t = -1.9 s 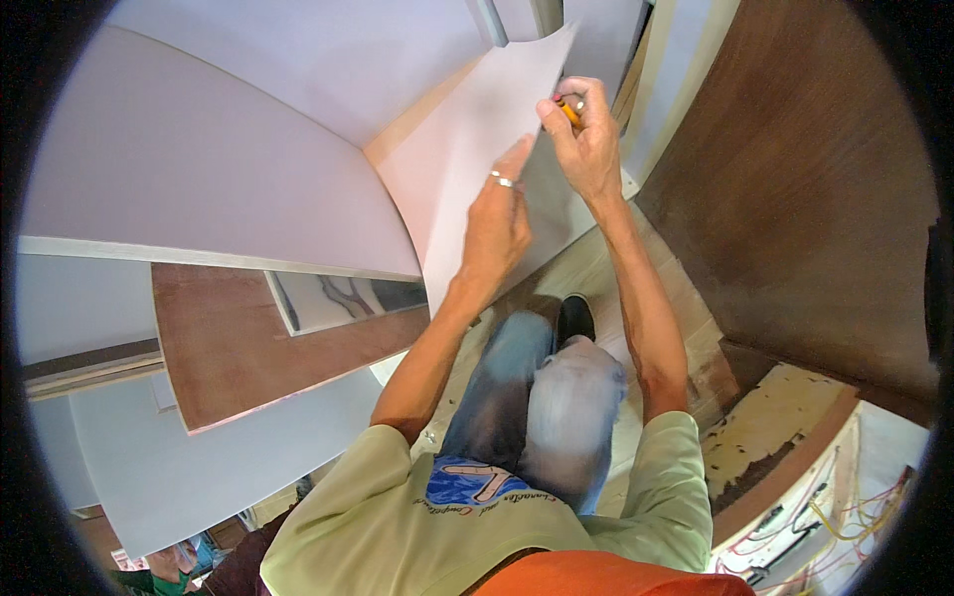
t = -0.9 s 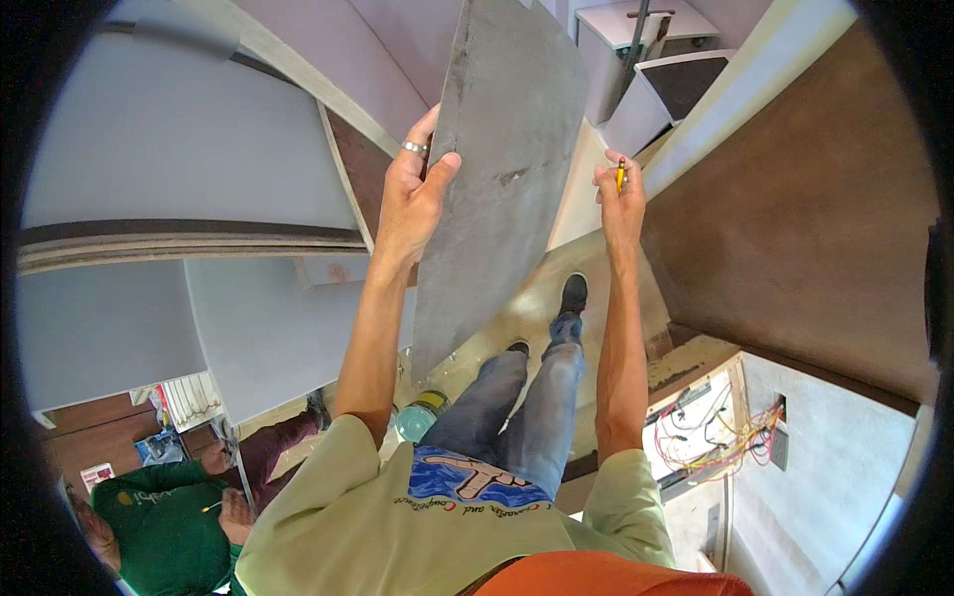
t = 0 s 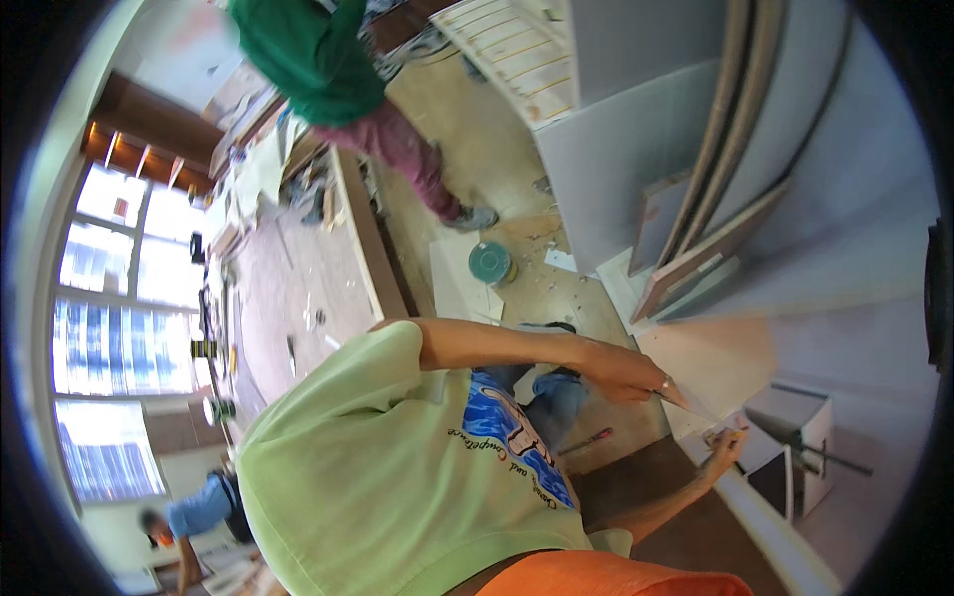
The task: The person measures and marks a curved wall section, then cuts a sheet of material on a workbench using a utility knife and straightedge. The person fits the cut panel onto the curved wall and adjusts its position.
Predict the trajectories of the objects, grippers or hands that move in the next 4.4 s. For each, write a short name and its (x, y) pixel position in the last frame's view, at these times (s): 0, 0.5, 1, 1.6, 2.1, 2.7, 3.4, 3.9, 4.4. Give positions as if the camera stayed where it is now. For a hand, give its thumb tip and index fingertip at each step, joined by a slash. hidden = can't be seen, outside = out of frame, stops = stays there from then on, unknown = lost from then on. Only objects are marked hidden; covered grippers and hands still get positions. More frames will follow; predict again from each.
grey and white laminate sheet: (678, 402) (545, 320) (438, 276) (365, 192) (291, 204) (234, 288) (304, 383) (340, 385) (323, 380)
yellow pencil: (732, 425) (658, 363) (536, 273) (357, 144) (326, 114) (354, 245) (388, 347) (417, 355) hidden
left hand: (644, 401)/(685, 405) (488, 304)/(505, 289) (334, 259)/(317, 230) (317, 272)/(330, 272) (262, 273)/(275, 275) (222, 369)/(230, 378) (279, 422)/(282, 435) (310, 429)/(317, 441) (313, 435)/(319, 439)
right hand: (730, 427)/(740, 417) (664, 344)/(670, 356) (501, 264)/(539, 271) (345, 146)/(360, 158) (314, 125)/(323, 129) (296, 230)/(303, 237) (373, 347)/(387, 355) (399, 351)/(418, 358) (370, 312)/(377, 310)

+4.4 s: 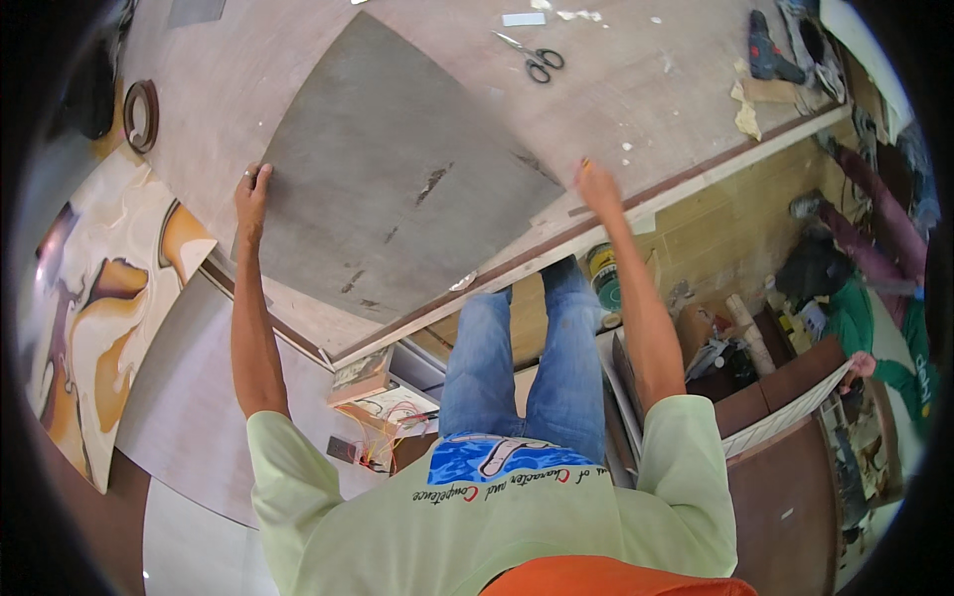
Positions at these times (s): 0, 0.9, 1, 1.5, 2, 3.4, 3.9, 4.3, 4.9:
grey and white laminate sheet: (405, 179) (330, 194) (347, 179) (393, 150) (411, 156) stops
yellow pencil: hidden hidden hidden hidden (757, 128) (565, 186) stops
wooden straightedge block: hidden hidden hidden hidden (787, 98) (511, 148) stops
grey sanding block: hidden (379, 47) (432, 18) (476, 1) hidden hidden hidden hidden hidden
black-handled scissors: (534, 58) (534, 58) (534, 58) (612, 75) (620, 94) stops
left hand: (266, 168)/(268, 173) (203, 262)/(207, 257) (213, 233)/(218, 231) (254, 122)/(252, 123) (333, 107)/(321, 89) (484, 129)/(468, 115) stops
right hand: (566, 173)/(569, 173) (402, 62)/(404, 39) (452, 31)/(455, 14) (626, 73)/(640, 72) (762, 92)/(762, 101) (544, 180)/(551, 172) stops

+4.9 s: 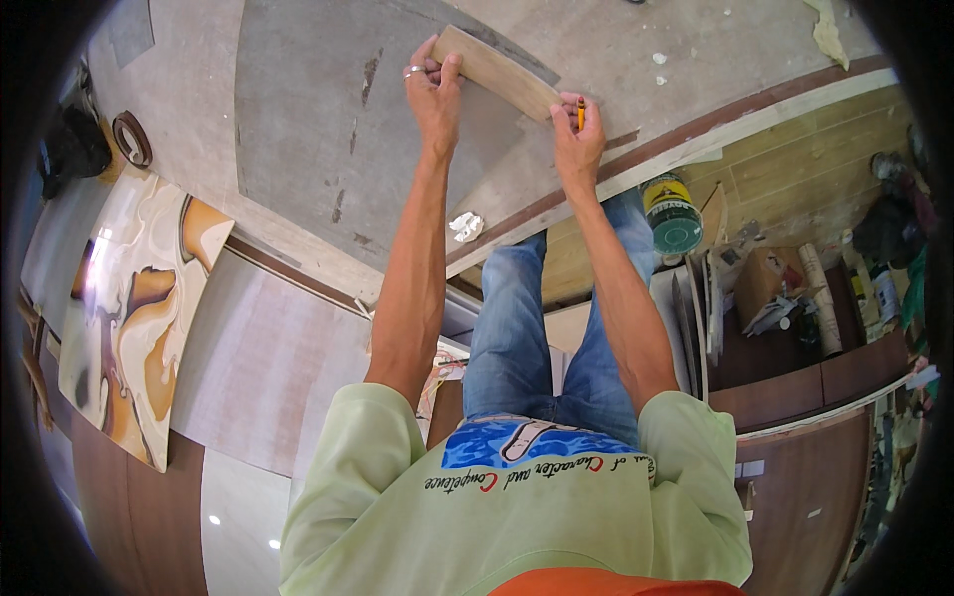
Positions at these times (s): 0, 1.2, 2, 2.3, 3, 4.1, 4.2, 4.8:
yellow pencil: (581, 116) (578, 118) (600, 40) (586, 111) (577, 109) (580, 107) (579, 106) (632, 85)
wooden straightedge block: (498, 73) (494, 74) (474, 121) (492, 82) (495, 70) (496, 68) (495, 67) (503, 65)
left hand: (457, 56)/(437, 41) (452, 61)/(436, 45) (424, 100)/(414, 87) (441, 64)/(427, 53) (449, 49)/(432, 39) (452, 46)/(434, 37) (453, 46)/(432, 37) (528, 89)/(471, 42)
right hand: (555, 107)/(561, 99) (552, 111)/(558, 104) (585, 30)/(570, 23) (567, 101)/(563, 99) (562, 92)/(563, 98) (564, 89)/(563, 102) (567, 89)/(564, 100) (651, 82)/(635, 74)

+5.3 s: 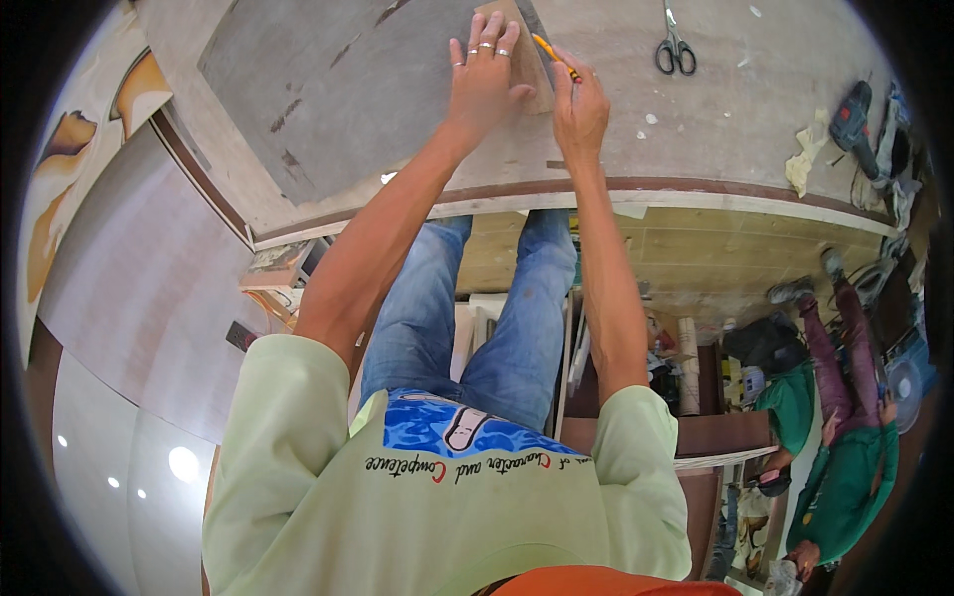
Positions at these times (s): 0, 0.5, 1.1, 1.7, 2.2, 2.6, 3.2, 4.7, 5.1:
yellow pencil: (556, 58) (564, 81) (541, 34) (637, 159) (836, 388) hidden hidden hidden hidden
grey utility knife: hidden hidden hidden hidden hidden hidden hidden (564, 102) (555, 77)
right hand: (560, 66)/(559, 54) (570, 96)/(566, 85) (543, 44)/(537, 29) (651, 150)/(639, 149) (825, 365)/(849, 346) unknown

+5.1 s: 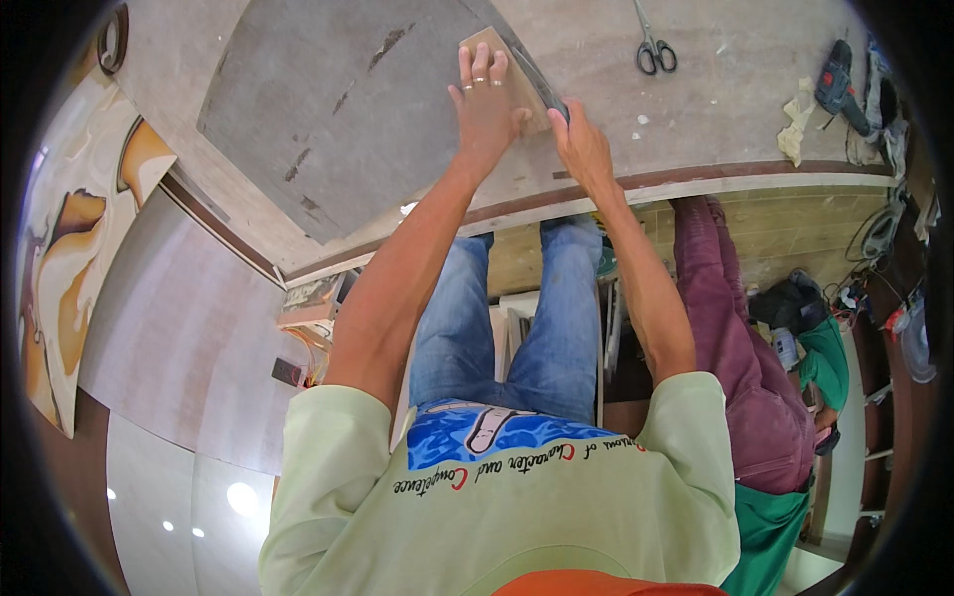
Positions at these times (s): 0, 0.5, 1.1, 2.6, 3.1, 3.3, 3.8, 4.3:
grey utility knife: (546, 94) (540, 90) (567, 136) (570, 139) (547, 99) (539, 91) (572, 143) (559, 121)
right hand: (554, 114)/(563, 109) (545, 117)/(561, 115) (569, 155)/(582, 150) (574, 162)/(587, 152) (558, 125)/(571, 124) (546, 114)/(561, 112) (573, 164)/(585, 146) (561, 136)/(575, 130)

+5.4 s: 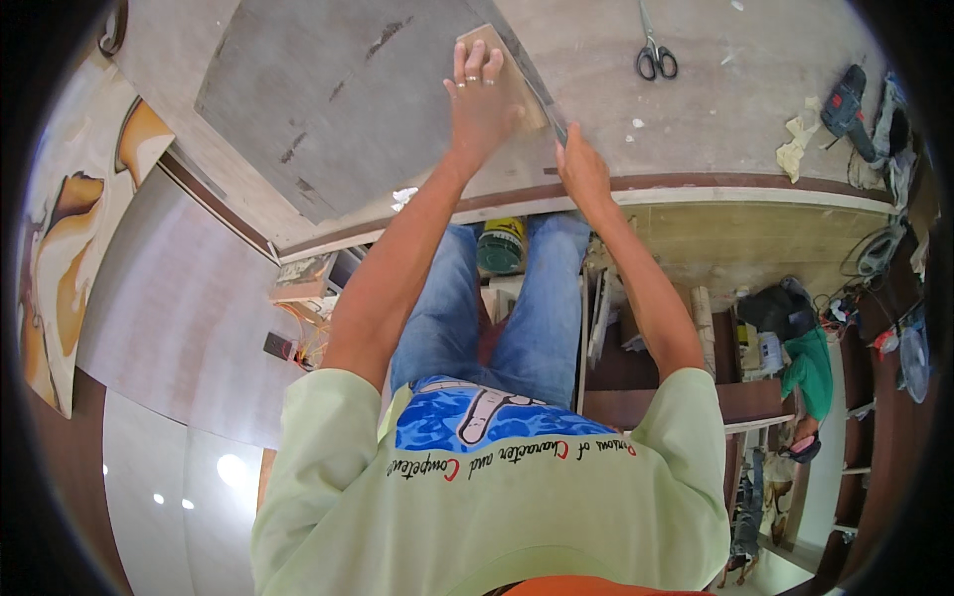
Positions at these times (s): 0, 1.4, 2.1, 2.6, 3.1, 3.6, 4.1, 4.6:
wooden straightedge block: (505, 79) (507, 79) (506, 78) (507, 80) (506, 79) (503, 73) (501, 158) (519, 187)
grey utility knife: (555, 125) (563, 133) (544, 93) (562, 131) (585, 149) (641, 120) stops
left hand: (518, 110)/(500, 55) (517, 107)/(499, 52) (519, 110)/(500, 53) (519, 110)/(500, 54) (521, 109)/(501, 53) (523, 72)/(461, 45) (515, 153)/(474, 124) (523, 181)/(495, 150)
right hand: (551, 141)/(566, 127) (565, 155)/(577, 144) (547, 112)/(563, 105) (565, 157)/(577, 138) (588, 168)/(601, 163) (645, 139)/(664, 127) (538, 99)/(558, 80) (533, 100)/(543, 91)

